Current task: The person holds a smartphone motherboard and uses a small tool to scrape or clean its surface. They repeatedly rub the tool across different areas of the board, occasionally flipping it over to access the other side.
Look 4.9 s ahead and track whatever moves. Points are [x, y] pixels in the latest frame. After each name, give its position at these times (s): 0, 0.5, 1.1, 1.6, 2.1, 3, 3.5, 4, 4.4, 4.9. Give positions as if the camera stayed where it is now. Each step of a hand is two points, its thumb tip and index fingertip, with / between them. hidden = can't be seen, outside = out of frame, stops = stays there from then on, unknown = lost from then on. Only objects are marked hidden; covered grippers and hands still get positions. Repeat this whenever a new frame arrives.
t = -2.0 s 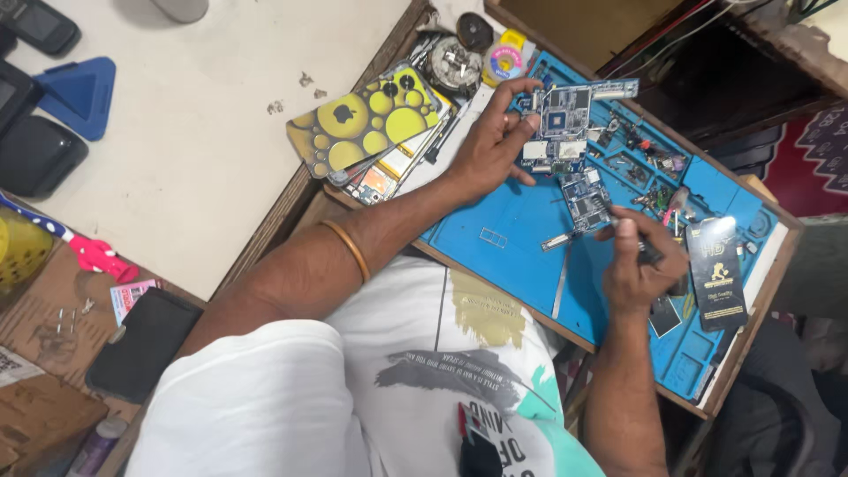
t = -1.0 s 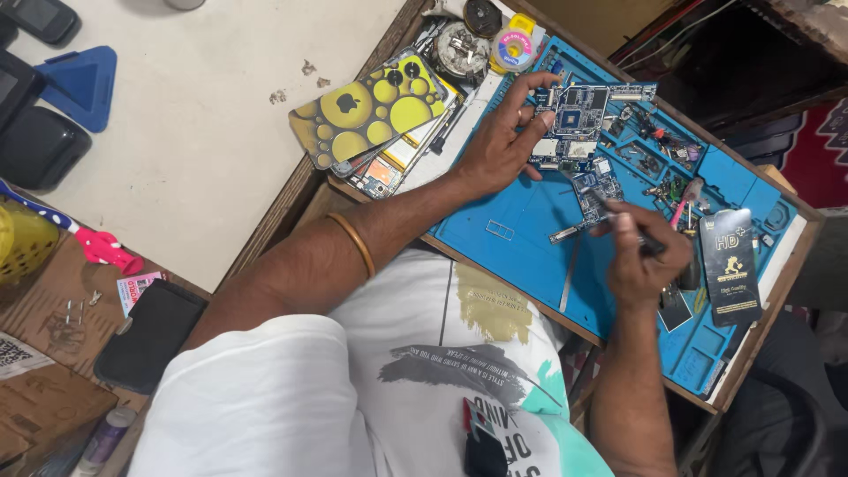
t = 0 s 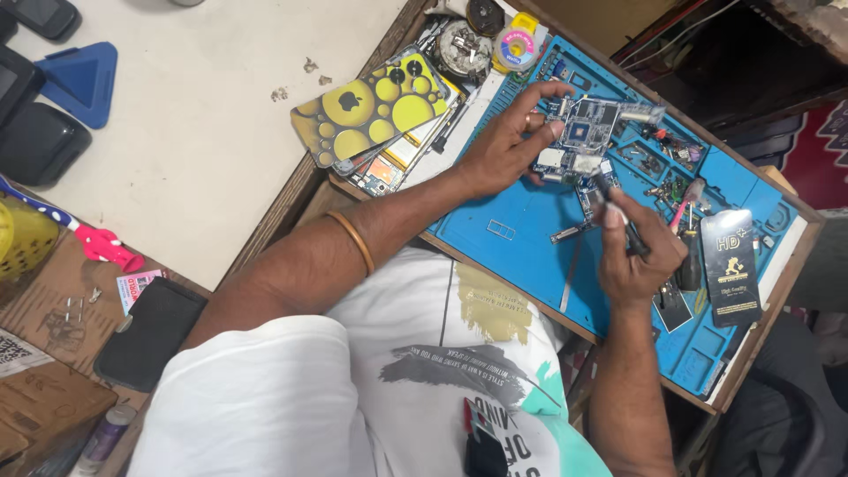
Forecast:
blue smartphone motherboard: [584, 133] [580, 122] [582, 124] [582, 125] [579, 124] [583, 138] [587, 155] [583, 150] [577, 148] [581, 159]
black and white handled scraping tool: [620, 216] [605, 213] [604, 214] [604, 215] [592, 219] [614, 209] [616, 196] [628, 203] [619, 208] [602, 202]
left hand: [559, 130]/[566, 91] [554, 120]/[560, 81] [555, 122]/[560, 81] [556, 123]/[561, 82] [555, 122]/[561, 84] [564, 137]/[573, 91] [570, 151]/[585, 105] [566, 139]/[574, 107] [560, 121]/[567, 116] [562, 132]/[577, 124]
right hand: [614, 206]/[619, 189] [592, 208]/[603, 199] [593, 209]/[601, 200] [593, 208]/[602, 201] [584, 212]/[594, 208] [604, 203]/[613, 188] [602, 197]/[617, 174] [615, 202]/[628, 180] [607, 205]/[620, 183] [590, 202]/[603, 178]

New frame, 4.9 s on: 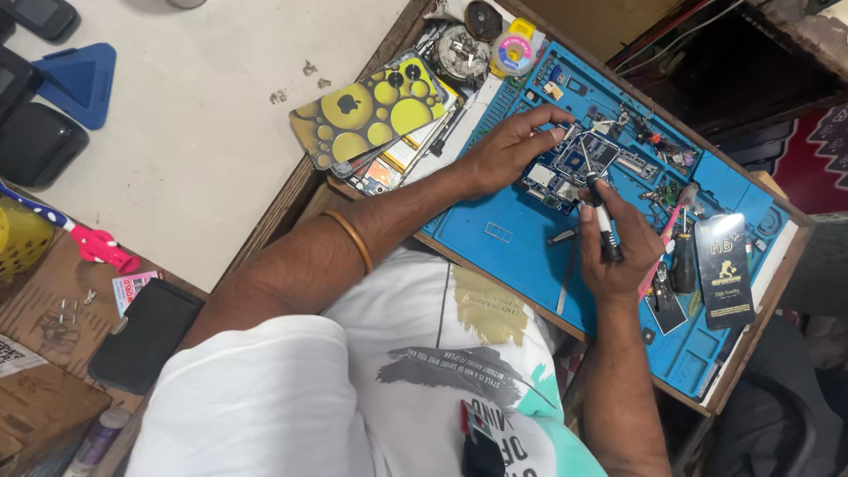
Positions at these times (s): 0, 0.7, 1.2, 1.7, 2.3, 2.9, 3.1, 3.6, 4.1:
blue smartphone motherboard: [578, 163] [582, 162] [582, 152] [582, 154] [576, 139] [578, 133] stops
black and white handled scraping tool: [599, 205] [585, 212] [635, 209] [653, 213] [649, 211] [591, 221] [600, 221] [635, 207] [614, 210]
left hand: [559, 136]/[574, 128] [562, 136]/[574, 127] [557, 131]/[570, 120] [557, 136]/[571, 121] [548, 122]/[557, 109] [548, 117]/[557, 99] [547, 119]/[557, 99] [558, 139]/[562, 90] [554, 125]/[563, 81]
right hand: [586, 206]/[599, 182] [577, 213]/[586, 191] [627, 205]/[639, 186] [655, 213]/[656, 194] [643, 209]/[650, 190] [583, 217]/[586, 201] [596, 216]/[597, 203] [621, 208]/[627, 192] [573, 213]/[611, 181]

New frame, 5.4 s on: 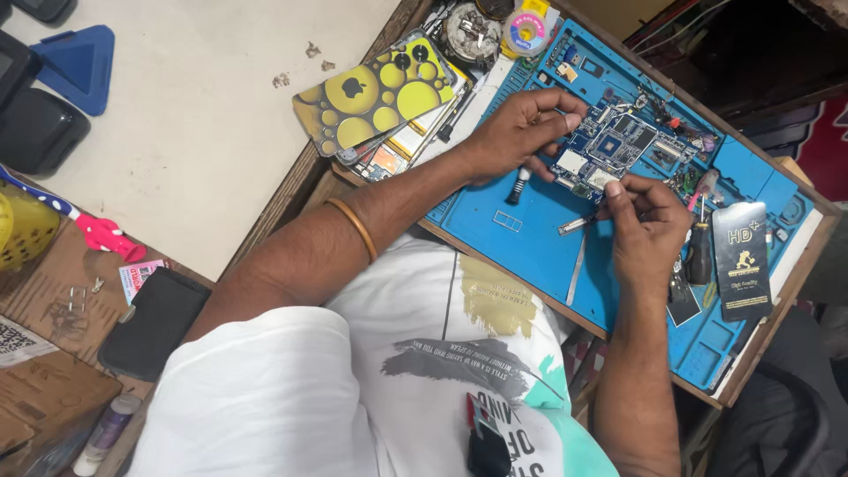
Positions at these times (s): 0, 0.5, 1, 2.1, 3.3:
left hand: [575, 124]/[587, 119] [573, 125]/[586, 120] [570, 131]/[581, 129] [565, 155]/[586, 133] [564, 150]/[583, 134]

